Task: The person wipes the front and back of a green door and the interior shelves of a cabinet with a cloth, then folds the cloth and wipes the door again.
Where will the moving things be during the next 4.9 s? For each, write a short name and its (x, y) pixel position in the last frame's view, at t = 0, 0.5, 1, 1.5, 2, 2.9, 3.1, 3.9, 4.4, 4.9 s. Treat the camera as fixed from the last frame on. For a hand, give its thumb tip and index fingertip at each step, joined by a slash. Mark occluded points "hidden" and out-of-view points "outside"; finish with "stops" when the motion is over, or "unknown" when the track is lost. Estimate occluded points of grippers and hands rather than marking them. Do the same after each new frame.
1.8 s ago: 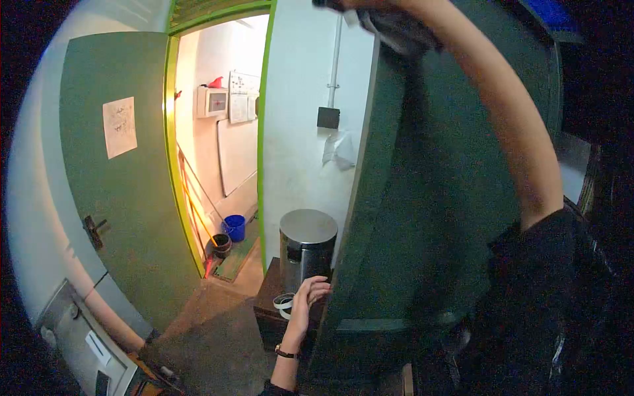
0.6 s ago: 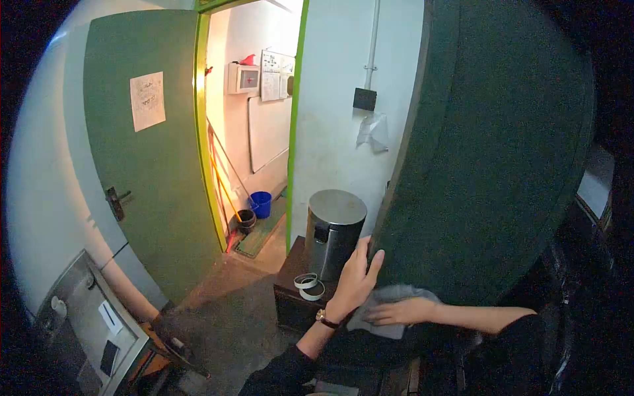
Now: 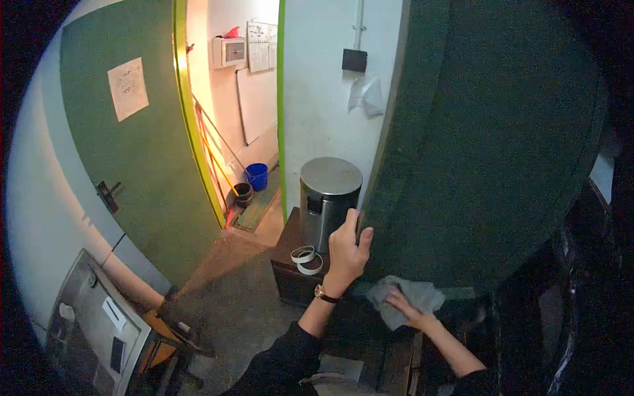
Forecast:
grey cleaning cloth: (406, 300) (466, 298) (383, 296) (461, 303) (404, 299) (447, 309) (425, 310) (422, 314) (413, 300) (456, 291)
dark green cabinet door: (471, 178) (460, 183) (452, 189) (446, 211) (444, 212) (444, 213) (438, 212) (442, 213) (438, 209) (438, 209)
left hand: (372, 225)/(361, 220) (370, 226)/(361, 224) (359, 221)/(352, 209) (360, 223)/(347, 206) (355, 222)/(346, 202) (350, 219)/(348, 228) (349, 219)/(348, 219) (354, 219)/(352, 213) (346, 219)/(345, 224) (348, 221)/(346, 225)
right hand: (395, 316)/(389, 300) (454, 296)/(464, 291) (371, 304)/(373, 292) (449, 298)/(463, 292) (394, 301)/(396, 291) (468, 301)/(461, 295) (449, 307)/(438, 298) (451, 305)/(445, 297) (381, 305)/(394, 296) (432, 290)/(458, 282)

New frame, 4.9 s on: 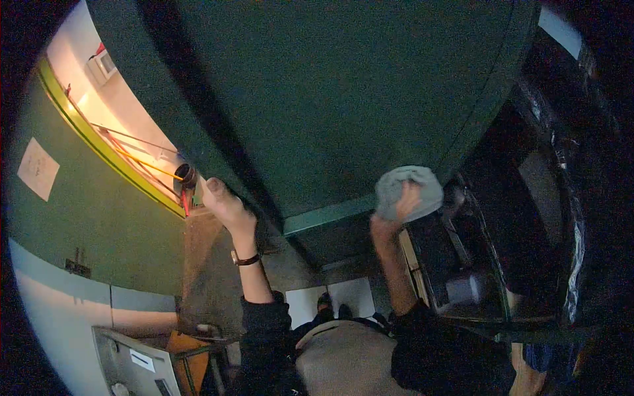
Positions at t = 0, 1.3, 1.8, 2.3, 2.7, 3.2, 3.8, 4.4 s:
grey cleaning cloth: (408, 192) (405, 194) hidden hidden (501, 59) (453, 145) (442, 168) hidden
dark green cabinet door: (327, 109) (331, 104) (337, 86) (323, 73) (323, 76) (322, 78) (330, 72) (340, 20)
left hand: (209, 181)/(223, 180) (207, 181)/(217, 159) (205, 182)/(214, 159) (205, 185)/(217, 171) (204, 186)/(217, 176) (203, 189)/(220, 180) (205, 180)/(210, 163) (208, 188)/(201, 168)
right hand: (380, 200)/(407, 181) (401, 196)/(405, 188) unknown

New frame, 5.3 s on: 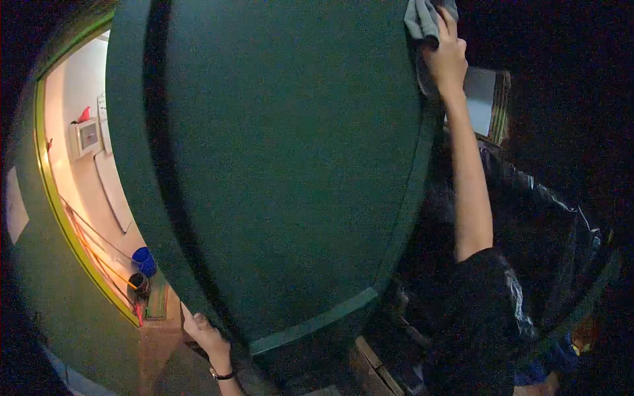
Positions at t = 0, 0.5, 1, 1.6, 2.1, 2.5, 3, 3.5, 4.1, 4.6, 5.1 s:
grey cleaning cloth: (428, 20) (415, 150) (388, 251) (370, 303) (358, 312) (276, 348) (346, 316) (324, 302) (289, 241) (370, 104) (256, 217)
dark green cabinet door: (282, 198) (283, 207) (288, 216) (290, 218) (284, 228) (282, 229) (289, 232) (285, 247) (286, 250) (286, 245) (303, 173)
left hand: (194, 315)/(186, 289) (197, 312)/(185, 288) (199, 311)/(181, 287) (201, 310)/(188, 287) (198, 310)/(181, 287) (199, 310)/(180, 288) (199, 307)/(191, 292) (223, 302)/(200, 295) (222, 303)/(197, 297) (224, 304)/(198, 298) (224, 308)/(197, 300)
right hand: (425, 39)/(436, 12) (416, 173)/(423, 147) (389, 263)/(393, 246) (372, 312)/(374, 292) (350, 321)/(363, 297) (286, 367)/(274, 341) (340, 325)/(347, 301) (324, 290)/(323, 274) (265, 269)/(251, 241) (344, 82)/(374, 43) (249, 241)/(221, 241)

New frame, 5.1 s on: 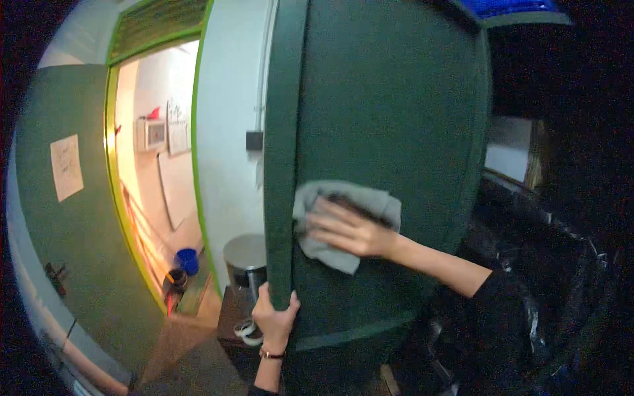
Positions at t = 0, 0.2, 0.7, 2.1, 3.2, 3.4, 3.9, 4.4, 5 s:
grey cleaning cloth: (345, 222) (389, 117) (377, 33) (407, 294) (319, 344) (368, 332) (350, 341) (350, 375) (506, 347)
dark green cabinet door: (376, 198) (374, 192) (366, 198) (361, 253) (357, 259) (355, 263) (350, 264) (349, 266) (361, 243)
left hand: (294, 294)/(272, 283) (293, 294)/(273, 285) (291, 294)/(271, 285) (285, 285)/(265, 273) (290, 288)/(271, 278) (291, 291)/(272, 278) (290, 292)/(273, 283) (294, 293)/(272, 280) (288, 289)/(261, 276)
right hand: (334, 239)/(316, 234) (377, 131)/(358, 121) (347, 5)/outside (395, 299)/(399, 288) (308, 361)/(305, 343) (351, 344)/(359, 329) (336, 353)/(338, 338) (350, 367)/(353, 355) (517, 330)/(525, 322)

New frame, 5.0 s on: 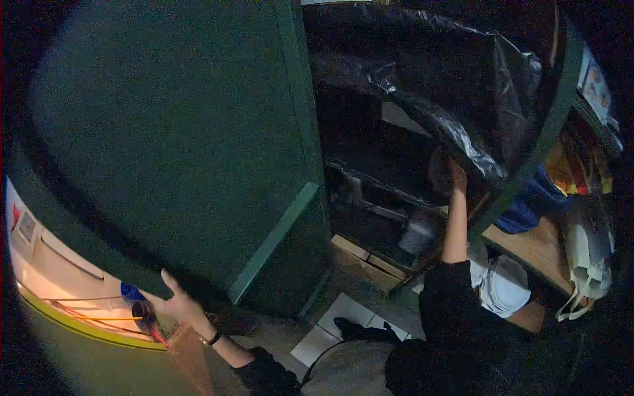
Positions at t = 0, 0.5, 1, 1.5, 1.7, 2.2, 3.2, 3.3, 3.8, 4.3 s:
grey cleaning cloth: (442, 170) (399, 164) (413, 160) (374, 139) (364, 145) (366, 174) (355, 141) (350, 144) (371, 167) (380, 149)
left hand: (161, 268)/(137, 275) (159, 277)/(145, 286) (158, 275)/(146, 288) (159, 274)/(139, 294) (160, 272)/(146, 287) (160, 272)/(143, 288) (158, 272)/(145, 293) (156, 274)/(144, 300) (159, 274)/(139, 298) (159, 273)/(138, 292)
right hand: (444, 149)/(449, 139) (393, 173)/(390, 157) (418, 160)/(415, 135) (366, 137)/(362, 125) (358, 149)/(352, 139) (363, 186)/(347, 175) (354, 146)/(352, 136) (351, 153)/(345, 140) (366, 162)/(359, 151) (380, 160)/(377, 146)

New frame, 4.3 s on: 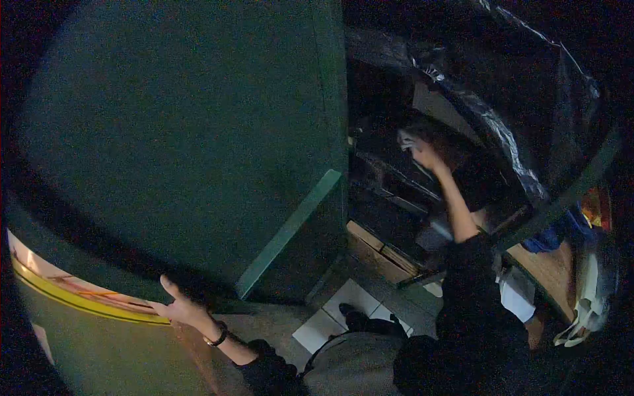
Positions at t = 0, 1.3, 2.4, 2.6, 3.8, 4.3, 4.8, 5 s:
grey cleaning cloth: (411, 140) (433, 138) (462, 188) (456, 195) (443, 147) (395, 152) (431, 127) (408, 128)
left hand: (157, 274)/(136, 290) (161, 269)/(142, 277) (160, 270)/(143, 276) (161, 270)/(144, 275) (160, 271)/(144, 283) (157, 275)/(140, 282) (160, 272)/(141, 284) (158, 274)/(137, 288)
right hand: (410, 151)/(407, 136) (425, 138)/(427, 126) (449, 184)/(460, 168) (441, 197)/(453, 181) (433, 144)/(440, 135) (390, 164)/(389, 146) (414, 102)/(413, 96) (397, 115)/(397, 109)

